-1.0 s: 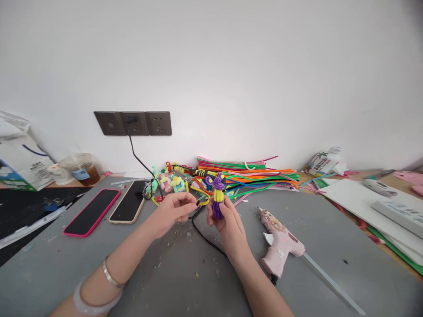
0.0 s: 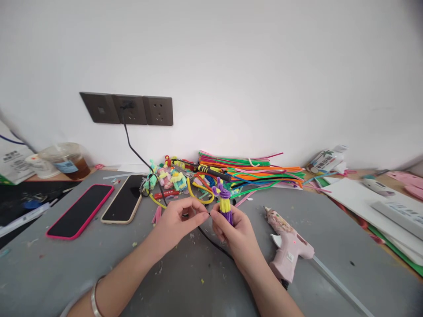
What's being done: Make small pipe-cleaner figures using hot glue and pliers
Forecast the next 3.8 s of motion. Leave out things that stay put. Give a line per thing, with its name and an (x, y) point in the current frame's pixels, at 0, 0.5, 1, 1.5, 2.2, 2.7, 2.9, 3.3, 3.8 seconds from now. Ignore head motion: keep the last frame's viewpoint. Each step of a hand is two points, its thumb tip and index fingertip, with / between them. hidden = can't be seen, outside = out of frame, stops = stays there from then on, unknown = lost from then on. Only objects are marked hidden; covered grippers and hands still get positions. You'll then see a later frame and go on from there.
left hand: (209, 213)/(204, 219) (204, 214)/(206, 219) (199, 211)/(201, 219) (203, 214)/(203, 219) (198, 213)/(200, 223) (197, 216)/(195, 228) (202, 213)/(203, 222) (200, 211)/(204, 217) (197, 210)/(203, 217)

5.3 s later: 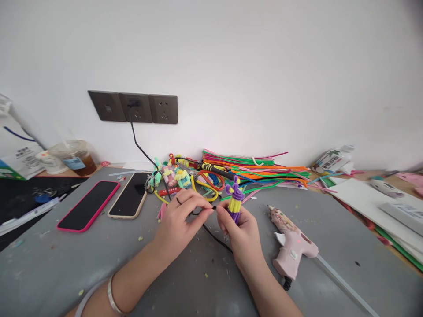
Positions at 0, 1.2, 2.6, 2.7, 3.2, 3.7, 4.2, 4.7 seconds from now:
purple and yellow pipe-cleaner figure: (235, 205) (216, 200) (211, 204) (211, 204) (210, 204) (209, 205) (214, 201) (209, 203)
short black pipe-cleaner piece: (214, 208) (208, 200) (209, 199) (210, 199) (210, 198) (208, 200) (214, 195) (207, 198)
left hand: (207, 205)/(209, 211) (205, 198)/(203, 207) (204, 199)/(202, 207) (204, 199)/(201, 206) (204, 196)/(197, 208) (204, 198)/(196, 209) (195, 187)/(193, 197) (176, 177)/(183, 174)
right hand: (217, 206)/(217, 214) (210, 208)/(208, 211) (205, 213)/(203, 212) (205, 212)/(204, 212) (205, 212)/(202, 209) (204, 214)/(201, 212) (208, 208)/(204, 210) (205, 210)/(202, 203)

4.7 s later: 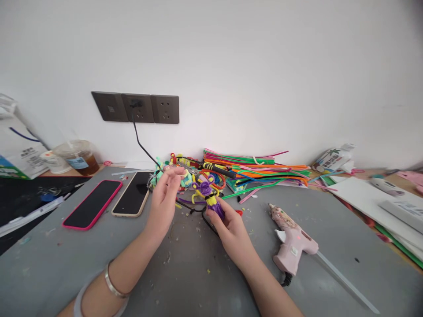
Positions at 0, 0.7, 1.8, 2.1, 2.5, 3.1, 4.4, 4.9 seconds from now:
purple and yellow pipe-cleaner figure: (211, 201) (208, 203) (206, 203) (192, 196) (190, 199) (203, 236) (208, 234) (208, 234)
left hand: (179, 175)/(185, 173) (200, 186)/(202, 186) (203, 194)/(198, 181) (195, 184)/(188, 174) (197, 190)/(194, 177) (214, 225)/(213, 207) (192, 198)/(195, 202) (188, 201)/(193, 204)
right hand: (207, 208)/(204, 202) (209, 208)/(208, 193) (209, 208)/(212, 186) (232, 196)/(226, 201) (233, 199)/(234, 212) (284, 195)/(267, 202) (308, 257)/(301, 264) (297, 258)/(287, 255)

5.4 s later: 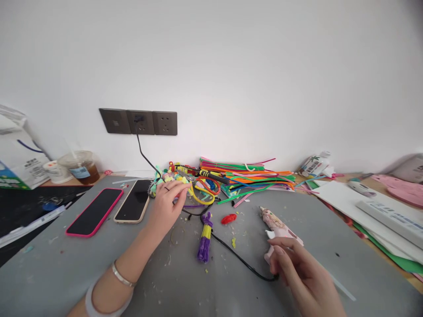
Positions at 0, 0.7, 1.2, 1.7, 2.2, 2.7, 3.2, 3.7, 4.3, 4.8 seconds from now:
short yellow pipe-cleaner piece: (191, 188) (209, 210) (198, 193) (190, 185) (192, 187) (205, 196) (206, 197) (204, 198) (203, 195) (201, 201)
left hand: (184, 190)/(192, 188) (203, 205)/(207, 208) (196, 196)/(196, 199) (190, 191)/(189, 191) (191, 194)/(191, 193) (199, 200)/(199, 203) (202, 202)/(200, 207) (205, 203)/(201, 211) (200, 192)/(195, 199) (203, 205)/(194, 213)
right hand: (275, 248)/(269, 246) (213, 209)/(211, 211) (218, 177)/(216, 174) (202, 174)/(203, 167) (193, 181)/(197, 193) (206, 187)/(211, 198) (206, 191)/(209, 197) (204, 193)/(204, 199) (202, 193)/(205, 196) (201, 194)/(204, 202)

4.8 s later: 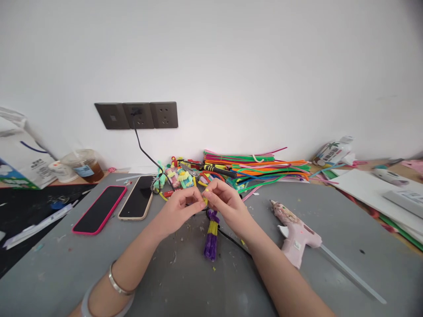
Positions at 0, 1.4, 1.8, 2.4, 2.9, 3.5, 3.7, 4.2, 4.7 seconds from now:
short yellow pipe-cleaner piece: (205, 197) (202, 189) (206, 200) (206, 193) (199, 189) (195, 186) (202, 191) (207, 204) (202, 189)
black and yellow pliers: (215, 168) (215, 168) (215, 168) (215, 168) (211, 167) (237, 145) (245, 163) (232, 170) (267, 177)
left hand: (208, 201)/(198, 210) (203, 193)/(201, 198) (207, 200)/(204, 208) (204, 192)/(199, 200) (199, 189)/(193, 193) (195, 184)/(189, 191) (201, 192)/(195, 199) (204, 199)/(200, 209) (200, 188)/(197, 195)
right hand: (204, 190)/(209, 199) (217, 181)/(216, 185) (205, 193)/(208, 199) (215, 183)/(212, 184) (213, 172)/(211, 170) (233, 143)/(236, 158) (239, 160)/(244, 184) (242, 175)/(221, 179) (246, 201)/(236, 190)

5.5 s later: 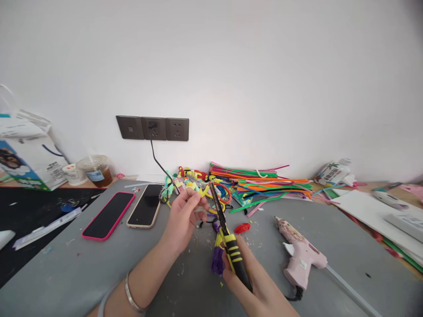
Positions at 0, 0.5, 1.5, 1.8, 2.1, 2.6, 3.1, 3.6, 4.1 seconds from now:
purple and yellow pipe-cleaner figure: (218, 247) (218, 247) (218, 247) (218, 247) (218, 247) (218, 247) (220, 245) (212, 236) (219, 225)
short yellow pipe-cleaner piece: (203, 193) (204, 197) (206, 198) (198, 191) (196, 189) (199, 191) (233, 212) (244, 231) (239, 232)
black and yellow pliers: (225, 232) (222, 235) (226, 233) (233, 200) (214, 179) (214, 196) stops
left hand: (205, 193)/(198, 201) (208, 196)/(200, 207) (208, 196)/(201, 207) (202, 191)/(195, 199) (199, 190)/(194, 194) (204, 192)/(199, 199) (227, 228)/(210, 233) (220, 237)/(208, 244) (226, 226)/(221, 230)
right hand: (225, 265)/(218, 252) (223, 266)/(217, 249) (225, 264)/(220, 255) (232, 227)/(227, 214) (216, 190)/(221, 177) (205, 183)/(204, 187) (231, 210)/(231, 210) (244, 228)/(238, 229) (238, 229)/(240, 231)

